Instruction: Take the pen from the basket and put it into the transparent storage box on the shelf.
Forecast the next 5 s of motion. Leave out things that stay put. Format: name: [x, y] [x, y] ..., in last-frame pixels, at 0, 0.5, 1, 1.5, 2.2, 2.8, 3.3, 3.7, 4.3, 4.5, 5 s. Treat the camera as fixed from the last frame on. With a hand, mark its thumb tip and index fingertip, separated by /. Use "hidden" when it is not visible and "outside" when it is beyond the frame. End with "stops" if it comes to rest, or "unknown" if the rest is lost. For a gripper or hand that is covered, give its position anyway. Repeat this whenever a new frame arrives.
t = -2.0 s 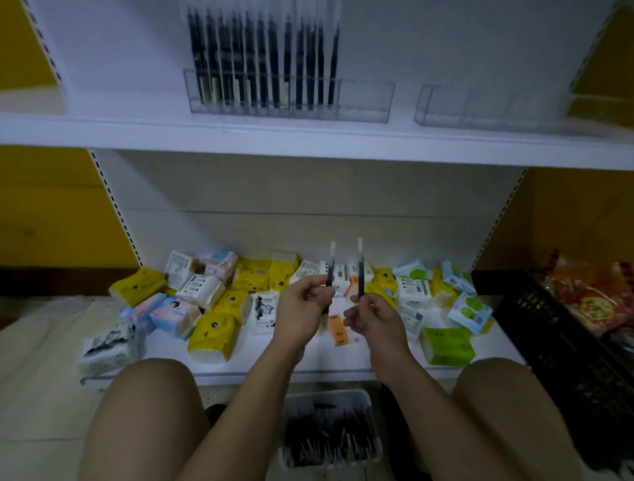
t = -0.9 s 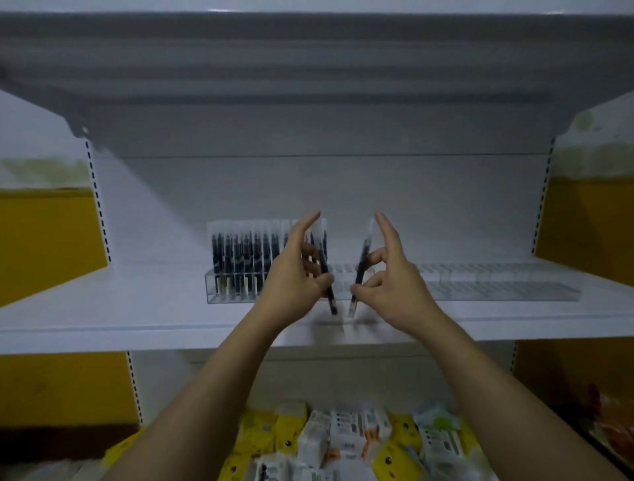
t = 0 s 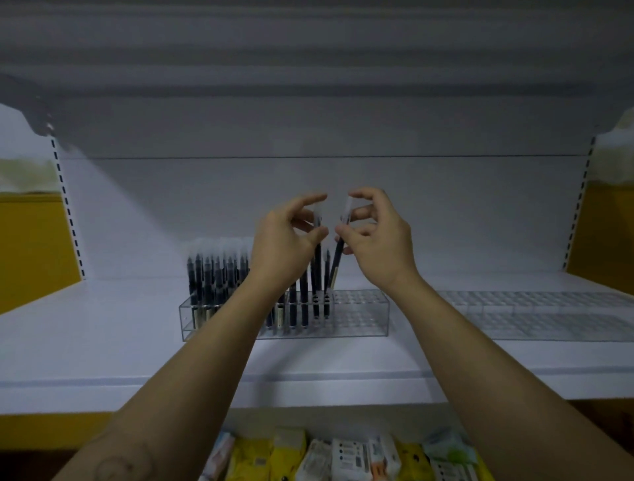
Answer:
black pen with clear cap: [317, 253] [315, 263] [316, 275] [317, 276] [315, 286] [315, 286] hidden hidden hidden hidden hidden
black pen with clear cap: [339, 248] [327, 269] [326, 280] [327, 279] [326, 285] [326, 285] hidden hidden hidden hidden hidden
left hand: [327, 226]/[327, 192] [322, 230]/[321, 195] [324, 229]/[331, 227] [321, 243]/[324, 231] [308, 316]/[309, 262] outside/[319, 461] outside outside outside outside outside
right hand: [338, 223]/[349, 194] [323, 247]/[325, 217] [330, 279]/[326, 226] [336, 284]/[330, 226] [330, 330]/[342, 264] outside/[349, 459] outside outside outside outside outside

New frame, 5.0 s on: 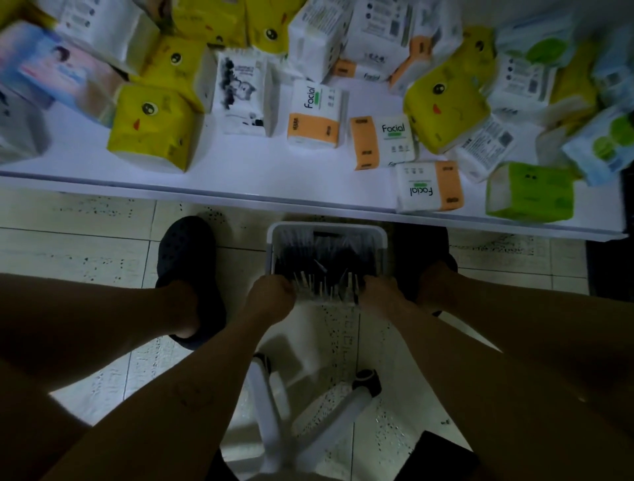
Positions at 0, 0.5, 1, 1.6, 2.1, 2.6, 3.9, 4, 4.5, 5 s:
black pen with clear cap: hidden hidden hidden [308, 252] [321, 215] [393, 78] hidden hidden hidden hidden
black pen with clear cap: hidden hidden hidden [346, 267] [366, 250] [457, 190] hidden hidden hidden hidden
left hand: [289, 290]/[288, 294] [293, 291]/[294, 290] [305, 297]/[310, 276] [302, 303]/[319, 307] [307, 245]/[333, 261] [380, 74]/[435, 94] unknown
right hand: [360, 291]/[362, 278] [364, 291]/[356, 295] [334, 292]/[337, 286] [338, 286]/[344, 284] [354, 275]/[362, 262] [501, 99]/[496, 154] unknown

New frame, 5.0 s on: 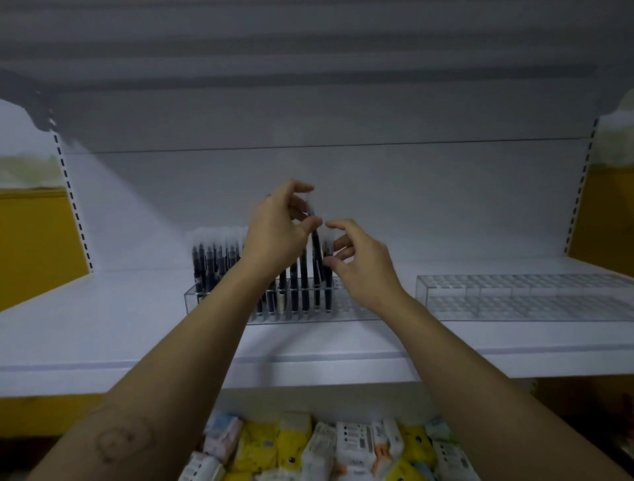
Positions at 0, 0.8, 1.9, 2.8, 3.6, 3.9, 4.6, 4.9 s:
black pen with clear cap: [317, 249] [317, 263] [317, 271] [317, 271] hidden hidden hidden hidden
left hand: [320, 214]/[312, 185] [330, 234]/[325, 208] [318, 290]/[316, 241] outside outside outside outside outside
right hand: [325, 254]/[325, 221] [328, 272]/[328, 218] [336, 297]/[349, 224] outside outside outside outside outside

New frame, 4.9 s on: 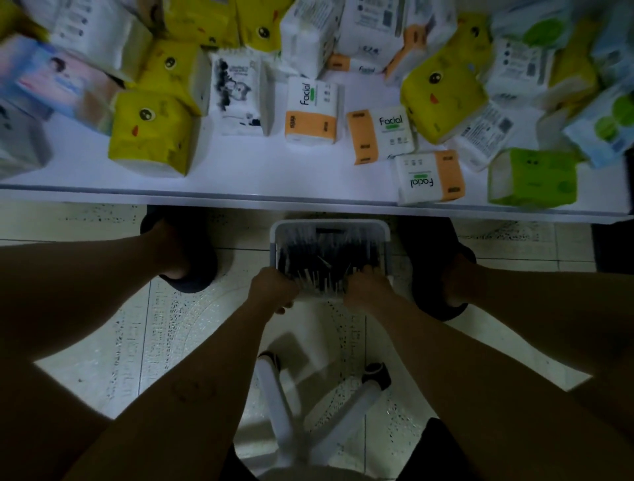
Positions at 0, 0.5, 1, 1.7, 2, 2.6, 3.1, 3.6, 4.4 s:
black pen with clear cap: hidden [304, 282] [312, 254] [420, 60] hidden hidden hidden hidden hidden
black pen with clear cap: hidden hidden [360, 247] [511, 76] hidden hidden hidden hidden hidden
left hand: [296, 289]/[290, 289] [300, 305]/[307, 300] [312, 307]/[317, 302] [397, 160]/[445, 149] unknown
right hand: [350, 294]/[354, 282] [352, 286]/[356, 284] [356, 299]/[357, 288] [463, 204]/[558, 107] unknown

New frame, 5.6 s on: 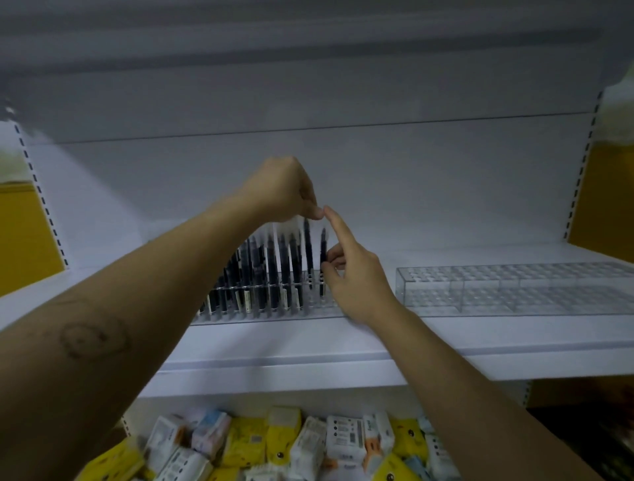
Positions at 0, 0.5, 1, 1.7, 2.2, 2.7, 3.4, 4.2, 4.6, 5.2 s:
left hand: [324, 210]/[314, 206] [316, 208]/[321, 203] [299, 192]/[299, 174] [301, 444]/[293, 355] outside outside outside outside outside outside
right hand: [322, 260]/[326, 202] [323, 263]/[326, 203] [317, 252]/[328, 187] [314, 434]/[319, 353] outside outside outside outside outside outside

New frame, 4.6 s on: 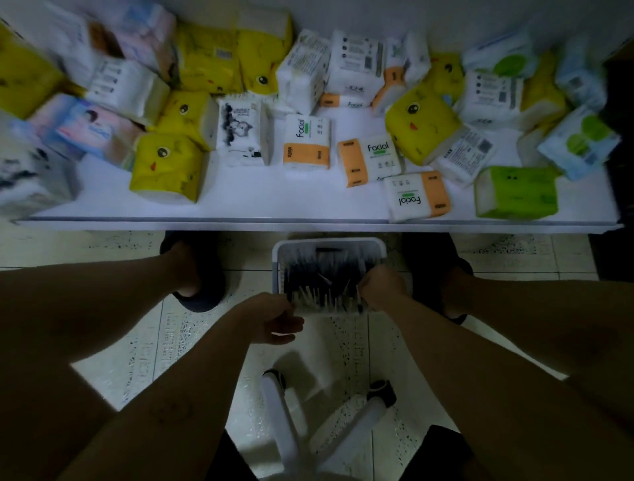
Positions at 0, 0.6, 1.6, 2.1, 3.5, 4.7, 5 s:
left hand: [291, 317]/[296, 315] [291, 329]/[300, 329] unknown

